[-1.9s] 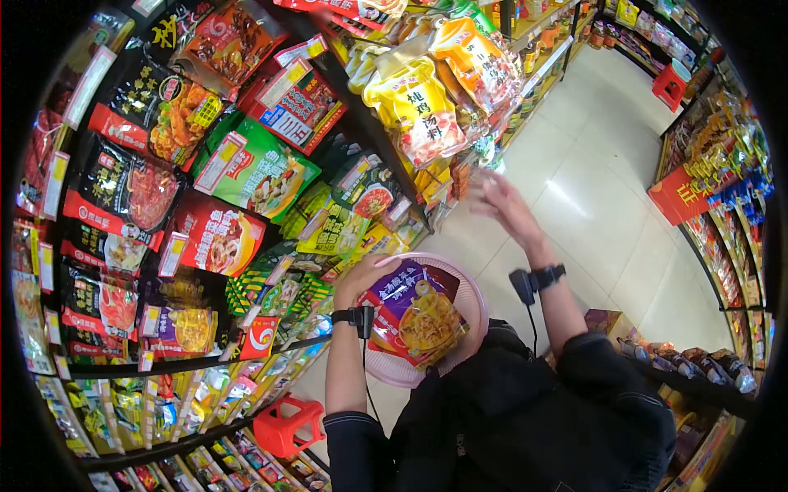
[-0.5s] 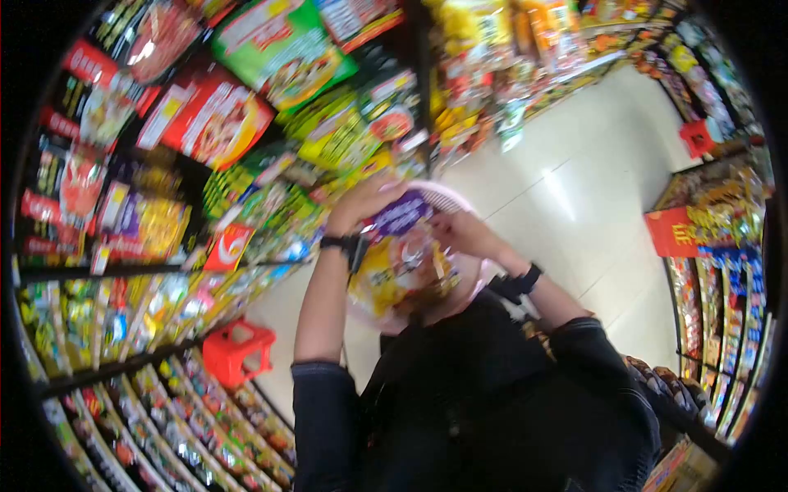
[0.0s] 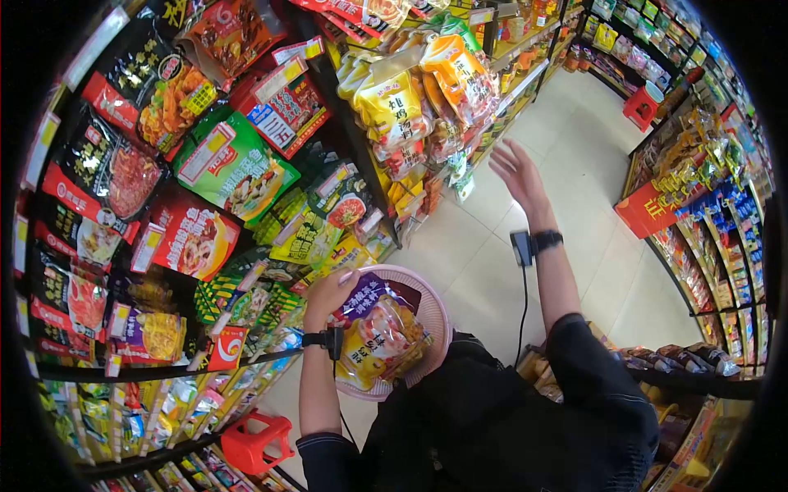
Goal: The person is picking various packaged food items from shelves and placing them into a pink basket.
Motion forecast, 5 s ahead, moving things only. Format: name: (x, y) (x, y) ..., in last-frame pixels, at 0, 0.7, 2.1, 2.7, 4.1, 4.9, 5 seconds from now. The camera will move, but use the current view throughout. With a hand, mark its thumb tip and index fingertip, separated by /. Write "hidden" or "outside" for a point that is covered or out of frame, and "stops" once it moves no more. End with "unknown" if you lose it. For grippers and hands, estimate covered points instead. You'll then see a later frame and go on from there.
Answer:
pink plastic basket: (389, 332) (391, 329) (384, 329) (390, 325) (390, 327) (441, 303) (466, 293)
purple fish seasoning packet: (367, 300) (367, 300) (360, 315) (365, 284) hidden hidden hidden
yellow chicken soup mix packet: (382, 343) (383, 340) (357, 383) (381, 372) (368, 368) (432, 339) (453, 329)
orange soup mix packet: (461, 77) (467, 77) (400, 351) (378, 328) (377, 313) (432, 291) (457, 283)
left hand: (359, 270)/(351, 271) (357, 266)/(350, 268) (363, 290)/(349, 276) (368, 290)/(354, 271) (372, 275)/(360, 274) (436, 244)/(423, 239) (466, 235)/(451, 230)
right hand: (514, 140)/(499, 139) (493, 86)/(483, 85) (424, 339)/(447, 334) (406, 299)/(417, 302) (385, 370)/(362, 370) (498, 249)/(492, 238) (500, 242)/(492, 229)

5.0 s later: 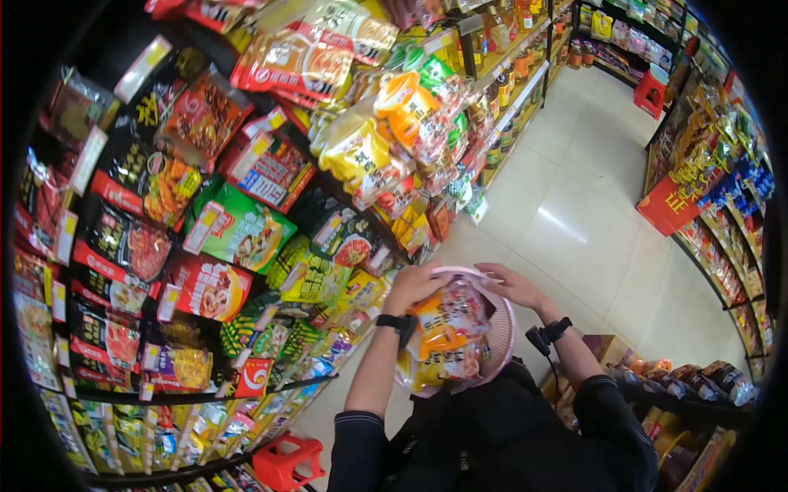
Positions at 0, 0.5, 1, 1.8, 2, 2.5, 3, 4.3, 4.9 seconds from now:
pink plastic basket: (453, 330) (496, 283) (527, 201) (541, 200) (536, 202) (526, 197) (525, 190) stops
purple fish seasoning packet: hidden hidden hidden (520, 172) (513, 172) (500, 169) (503, 160) (514, 156) (514, 154)
yellow chicken soup mix packet: (441, 365) (487, 315) (521, 230) (559, 217) (556, 220) (538, 221) stops
orange soup mix packet: (448, 319) (497, 273) (527, 194) (536, 196) (529, 196) (518, 191) (519, 184) (530, 181) (532, 178)
orange and red dipping sauce packet: (291, 66) (291, 66) (291, 66) (291, 66) (291, 66) (291, 66) (294, 71) (516, 167) (505, 179)
left hand: (450, 274)/(439, 268) (511, 226)/(495, 225) (534, 150)/(522, 152) (514, 156)/(503, 171) (508, 156)/(496, 171) (426, 72)/(422, 73) (311, 65)/(298, 82) (502, 173)/(493, 171) (366, 41)/(341, 61)
right hand: (484, 278)/(479, 264) (522, 242)/(518, 234) (547, 170)/(544, 165) (528, 167)/(521, 166) (521, 166)/(514, 165) (520, 154)/(509, 150) (527, 146)/(517, 140) (525, 148)/(516, 144) (533, 147)/(522, 142)

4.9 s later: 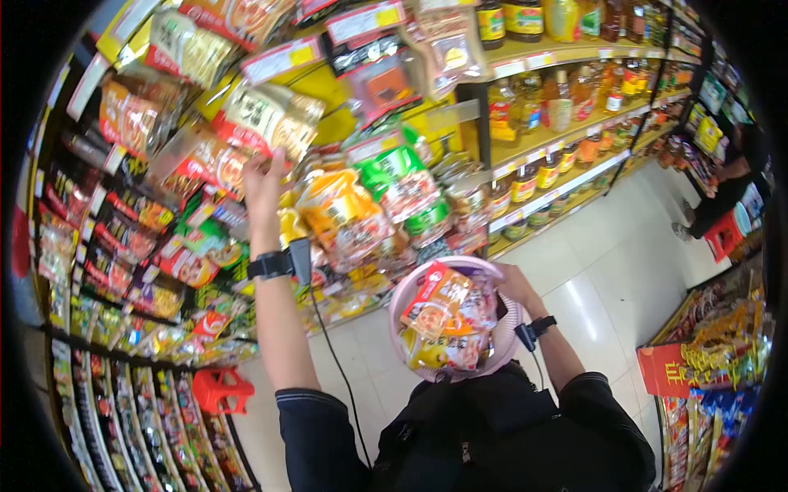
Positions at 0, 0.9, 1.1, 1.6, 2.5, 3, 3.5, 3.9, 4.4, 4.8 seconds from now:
pink plastic basket: (453, 319) (456, 318) (462, 319) (459, 317) (455, 333) (449, 344) (388, 373) (347, 401) (275, 397) (250, 380)
purple fish seasoning packet: (467, 276) (468, 273) (469, 272) (467, 270) (450, 288) (438, 303) (364, 342) (318, 375) hidden hidden
yellow chicken soup mix packet: (443, 352) (441, 348) (446, 350) (456, 356) (439, 373) (426, 390) (385, 419) (353, 441) (284, 426) (244, 414)
orange and red dipping sauce packet: (435, 299) (437, 298) (443, 302) (446, 283) (424, 315) (416, 330) (354, 373) (318, 402) (252, 397) (232, 377)
white and red dipping sauce packet: (266, 123) (247, 208) (406, 278) (469, 311) (449, 335) (442, 351) (381, 385) (337, 410) (264, 403) (238, 385)
left hand: (279, 146)/(268, 154) (230, 234)/(232, 218) (376, 292)/(373, 272) (447, 309)/(442, 292) (421, 269)/(411, 252) (435, 285)/(433, 290) (353, 331)/(359, 340) (301, 365)/(318, 374) (248, 367)/(260, 374) (225, 350)/(238, 358)
right hand: (493, 277)/(485, 266) (491, 274)/(486, 262) (491, 276)/(485, 262) (492, 274)/(487, 262) (475, 285)/(470, 277) (461, 296)/(457, 289) (384, 331)/(378, 326) (328, 361)/(325, 358) (264, 366)/(261, 363) (246, 351)/(245, 349)

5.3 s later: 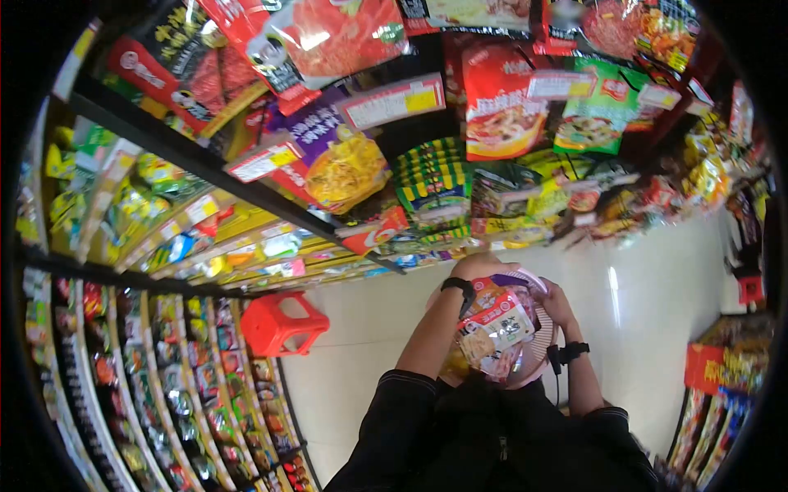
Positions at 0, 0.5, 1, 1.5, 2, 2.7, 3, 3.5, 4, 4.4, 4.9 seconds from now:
pink plastic basket: (497, 327) (468, 344) (444, 340) (428, 339) (399, 339) (364, 325) (357, 324) (358, 325) (345, 329) (344, 326) (383, 312)
yellow chicken soup mix packet: (461, 362) (418, 370) (403, 376) (400, 383) (374, 382) (333, 365) (329, 362) (329, 365) (319, 363) (318, 364) hidden
orange and red dipping sauce packet: (481, 296) (447, 307) (418, 312) (402, 313) (368, 316) (330, 302) (325, 306) (326, 305) hidden hidden hidden
white and red dipping sauce packet: (495, 330) (459, 341) (442, 339) (423, 340) (392, 340) (357, 325) (350, 326) (352, 328) (334, 355) hidden hidden
purple fish seasoning packet: (330, 157) (330, 157) (330, 157) (330, 157) (330, 157) (325, 147) (334, 162) (350, 202) (358, 318) (355, 325) (370, 317)
left hand: (516, 265)/(499, 263) (486, 280)/(478, 279) (445, 280)/(447, 279) (417, 278)/(415, 280) (380, 277)/(386, 282) (342, 261)/(352, 272) (334, 264)/(338, 271) (336, 264)/(343, 273) (323, 249)/(348, 259) (324, 257)/(343, 267) (364, 274)/(383, 247)
right hand: (532, 289)/(529, 280) (505, 303)/(506, 291) (475, 297)/(474, 280) (453, 291)/(446, 279) (418, 290)/(411, 279) (360, 179)/(387, 136) (343, 174)/(358, 170) (371, 173)/(372, 181) (366, 295)/(389, 292) (363, 302)/(373, 283) (394, 290)/(406, 278)

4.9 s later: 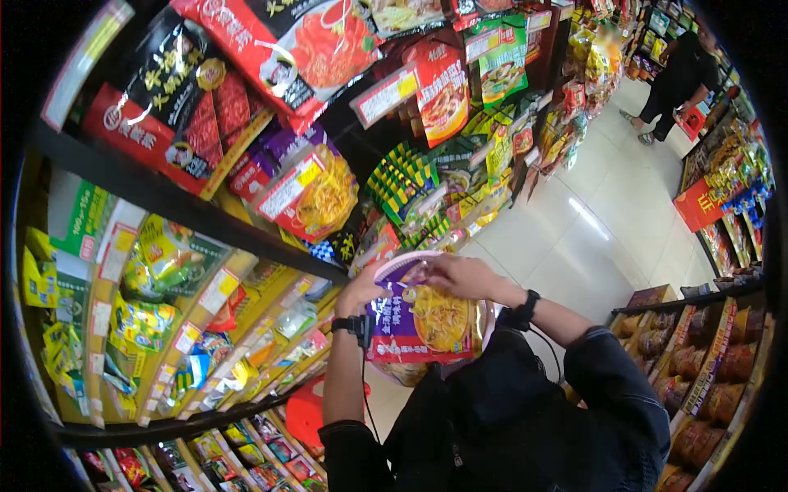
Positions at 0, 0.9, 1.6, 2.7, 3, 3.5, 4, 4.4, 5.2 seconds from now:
pink plastic basket: (428, 315) (444, 301) (443, 308) (399, 371) (400, 374) (398, 374) (398, 377) (400, 374) (404, 365)
purple fish seasoning packet: (425, 317) (445, 306) (446, 312) (413, 370) (413, 375) (417, 368) (407, 374) (411, 371) (414, 365)
small blue seasoning packet: (212, 348) (212, 348) (212, 348) (212, 348) (212, 348) (212, 348) (207, 342) (204, 324) (306, 378)
left hand: (393, 292)/(395, 260) (425, 255)/(415, 247) (420, 266)/(415, 257) (367, 338)/(362, 329) (361, 347)/(356, 334) (262, 487)/(255, 481) (218, 357)/(187, 360) (214, 333)/(182, 339) (292, 404)/(282, 390)
right hand: (433, 278)/(434, 265) (458, 252)/(456, 251) (455, 264)/(452, 262) (384, 326)/(379, 315) (394, 320)/(387, 315) (379, 333)/(377, 329) (382, 329)/(378, 324) (395, 322)/(391, 317) (402, 313)/(398, 308)

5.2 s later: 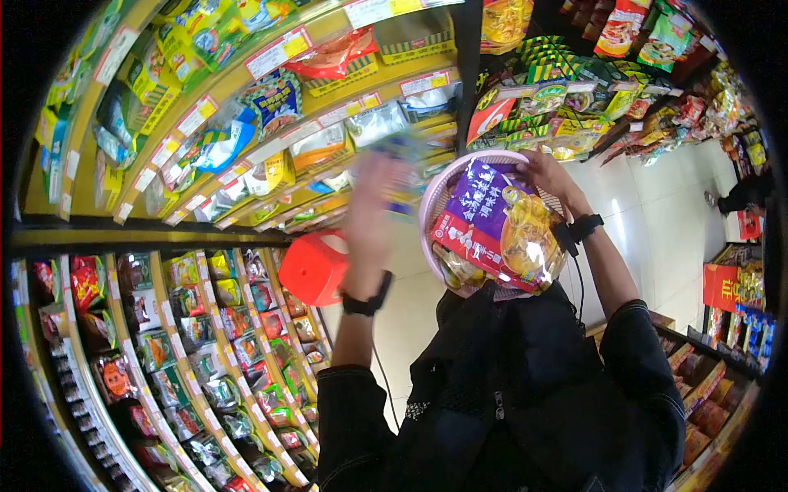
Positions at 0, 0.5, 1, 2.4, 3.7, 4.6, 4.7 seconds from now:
pink plastic basket: (490, 221) (491, 223) (506, 228) (661, 203) (699, 181) (713, 179) (713, 179)
purple fish seasoning packet: (497, 228) (482, 216) (492, 214) (655, 197) (699, 178) (715, 186) (714, 186)
small blue seasoning packet: (400, 175) (520, 238) (505, 248) (653, 217) (685, 194) (694, 189) (693, 188)
left hand: (384, 190)/(386, 162) (411, 232)/(411, 217) (497, 153)/(487, 150) (680, 168)/(676, 163) (698, 147)/(689, 142) (709, 145)/(701, 141) (709, 145)/(701, 142)
right hand: (518, 164)/(514, 158) (516, 164)/(510, 154) (525, 174)/(519, 164) (677, 178)/(676, 175) (699, 154)/(695, 148) (727, 135)/(726, 133) (724, 135)/(721, 134)

